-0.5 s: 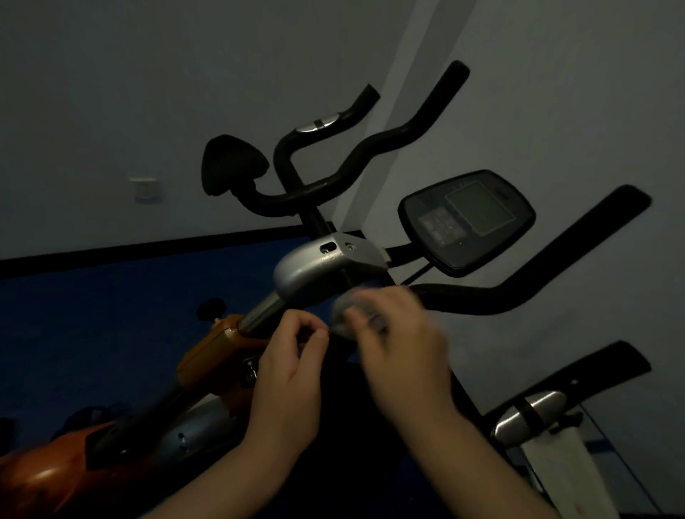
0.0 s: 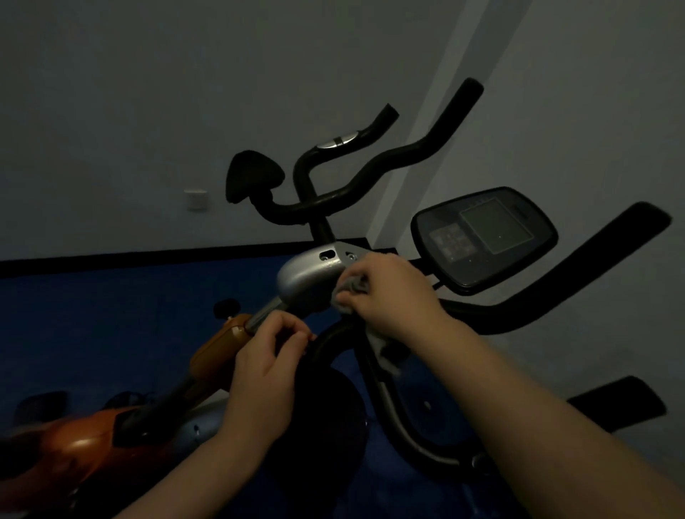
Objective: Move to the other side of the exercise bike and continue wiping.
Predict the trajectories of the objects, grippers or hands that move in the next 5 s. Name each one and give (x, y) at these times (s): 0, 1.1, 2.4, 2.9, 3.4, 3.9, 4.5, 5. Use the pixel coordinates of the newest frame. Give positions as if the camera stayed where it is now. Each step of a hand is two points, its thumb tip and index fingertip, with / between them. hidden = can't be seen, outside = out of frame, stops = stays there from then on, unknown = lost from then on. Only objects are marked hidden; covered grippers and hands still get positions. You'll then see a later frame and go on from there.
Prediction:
grey rag: (350, 293) (305, 256) (491, 221) (503, 236) (520, 249) (460, 260) (425, 241) (329, 264)
left hand: (304, 331)/(315, 339) (263, 243)/(268, 246) (393, 236)/(394, 238) (394, 240)/(394, 247) (392, 239)/(391, 248) (390, 242)/(391, 250) (374, 213)/(386, 218) (287, 274)/(306, 251)
right hand: (334, 293)/(332, 286) (297, 282)/(281, 266) (449, 205)/(469, 187) (461, 222)/(503, 201) (478, 231)/(521, 210) (431, 271)/(460, 237) (412, 224)/(406, 209) (333, 275)/(316, 252)

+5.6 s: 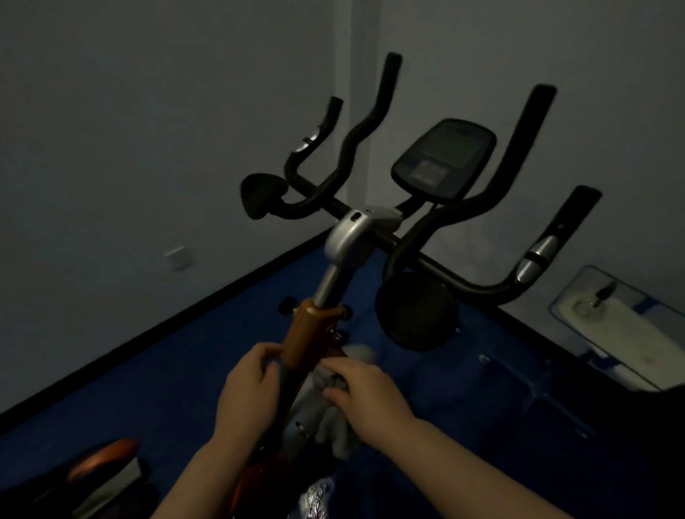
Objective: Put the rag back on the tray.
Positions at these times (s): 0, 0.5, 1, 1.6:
grey rag: (334, 412) outside outside outside
left hand: (274, 359)/(287, 347) (416, 469)/(422, 466) (611, 481)/(611, 488) (660, 382)/(655, 385)
right hand: (324, 387)/(313, 364) (500, 509)/(489, 495) outside outside

